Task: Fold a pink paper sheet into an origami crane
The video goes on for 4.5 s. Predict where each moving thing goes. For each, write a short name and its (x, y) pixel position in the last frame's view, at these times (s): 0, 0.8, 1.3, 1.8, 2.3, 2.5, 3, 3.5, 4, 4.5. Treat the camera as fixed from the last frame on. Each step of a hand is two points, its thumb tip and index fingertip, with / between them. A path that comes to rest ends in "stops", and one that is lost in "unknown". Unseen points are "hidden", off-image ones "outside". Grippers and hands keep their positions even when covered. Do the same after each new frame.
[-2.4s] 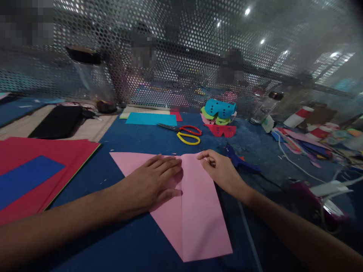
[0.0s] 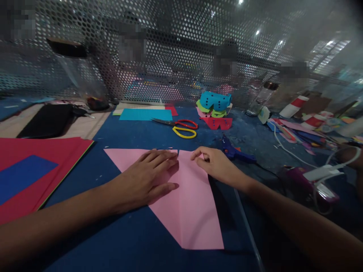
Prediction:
pink rectangular paper strip: (197, 196) (194, 189) (194, 187) (195, 188) (194, 187) (194, 187) (195, 189) (197, 185) stops
left hand: (177, 187)/(182, 162) (177, 198)/(182, 171) (176, 198)/(181, 171) (172, 199)/(181, 174) (172, 200)/(180, 176) (171, 201)/(180, 176) (171, 207)/(181, 180) (171, 205)/(184, 181) (173, 205)/(182, 185) (170, 205)/(184, 188)
right hand: (199, 161)/(192, 160) (197, 163)/(191, 163) (200, 163)/(192, 163) (198, 167)/(192, 164) (200, 169)/(192, 166) (198, 168)/(193, 165) (198, 173)/(192, 172) (198, 171)/(193, 168) (199, 176)/(192, 177) (201, 175)/(193, 175)

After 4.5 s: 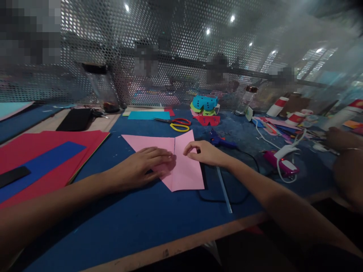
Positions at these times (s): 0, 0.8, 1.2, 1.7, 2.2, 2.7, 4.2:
left hand: (165, 172)/(176, 162) (165, 173)/(176, 165) (165, 175)/(177, 169) (165, 175)/(176, 170) (166, 178)/(177, 175) (166, 179)/(178, 176) (163, 191)/(177, 190)
right hand: (190, 155)/(184, 156) (191, 159)/(182, 161) (188, 163)/(183, 162) (192, 164)/(183, 166) (191, 166)/(182, 166) (192, 167)/(183, 167) (193, 175)/(185, 172)

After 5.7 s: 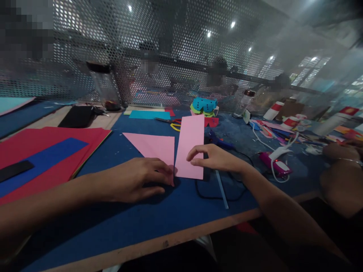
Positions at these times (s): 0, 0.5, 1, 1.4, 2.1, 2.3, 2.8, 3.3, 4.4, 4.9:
pink rectangular paper strip: (191, 147) (184, 130) (166, 129) (159, 100) (146, 110) (148, 111) (145, 110) (142, 110) (148, 110) (148, 110)
left hand: (163, 189)/(175, 188) (167, 152)/(163, 145) (157, 149)/(156, 146) (155, 149)/(159, 142) (152, 159)/(164, 156) (151, 159)/(164, 157) (154, 157)/(164, 158) (154, 159)/(163, 160) (150, 145)/(151, 139) (145, 142)/(150, 130)
right hand: (193, 162)/(188, 161) (180, 147)/(177, 145) (188, 106)/(187, 105) (178, 89)/(178, 88) (160, 108)/(163, 108) (164, 107)/(167, 107) (154, 111)/(157, 115) (151, 112)/(155, 116) (168, 145)/(168, 136) (169, 140)/(164, 136)

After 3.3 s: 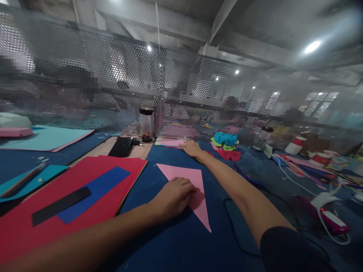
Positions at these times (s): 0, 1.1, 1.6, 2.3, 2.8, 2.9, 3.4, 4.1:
pink folded paper triangle: (189, 185) (189, 185) (191, 183) (194, 172) (192, 161) (194, 166) (194, 182) (190, 187)
pink rectangular paper strip: (173, 143) (183, 145) stops
scissors with red and yellow handles: (198, 156) (198, 156) (198, 156) (198, 156) (198, 156) (198, 156) (198, 155) (205, 155)
left hand: (188, 194)/(195, 195) (181, 178)/(181, 171) (177, 175)/(180, 163) (175, 161)/(175, 158) (171, 157)/(171, 154) (171, 158)/(172, 157) (170, 179)/(170, 175) (170, 175)/(171, 167)
right hand: (179, 144)/(181, 147) (195, 178)/(195, 169) (198, 173)/(194, 169) (202, 160)/(203, 152) (202, 163)/(203, 165) (206, 154)/(203, 159) (205, 158)/(204, 154) (207, 158)/(211, 155)

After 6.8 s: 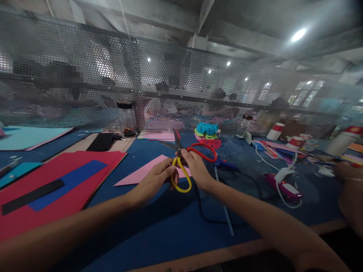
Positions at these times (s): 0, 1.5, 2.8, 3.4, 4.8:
pink folded paper triangle: (158, 171) (163, 169) (148, 168) (148, 169) (154, 174)
scissors with red and yellow handles: (180, 153) (190, 149) (195, 157) (207, 162) (205, 175)
left hand: (180, 165)/(178, 173) (146, 172)/(148, 156) (135, 162)/(134, 160) (136, 165)/(135, 162) (154, 186)/(162, 171)
right hand: (181, 149)/(176, 156) (189, 142)/(187, 151) (190, 155)/(192, 162) (202, 160)/(208, 167) (201, 175)/(208, 181)

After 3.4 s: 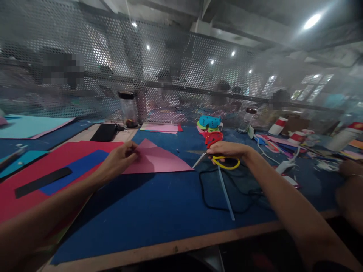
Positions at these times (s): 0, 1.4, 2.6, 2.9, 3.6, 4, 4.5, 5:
pink folded paper triangle: (152, 159) (158, 164) stops
scissors with red and yellow handles: (210, 154) (208, 167) (210, 167) (209, 167) stops
left hand: (140, 155)/(139, 153) (158, 175)/(165, 162) (163, 172)/(168, 163) (163, 172)/(169, 163) (168, 170)/(177, 162) (167, 170)/(177, 163) (169, 171)/(178, 164) (170, 171)/(179, 166)
right hand: (205, 152)/(211, 159) (204, 167)/(210, 172) (207, 166)/(213, 173) (205, 166)/(212, 173) (205, 168)/(215, 174) stops

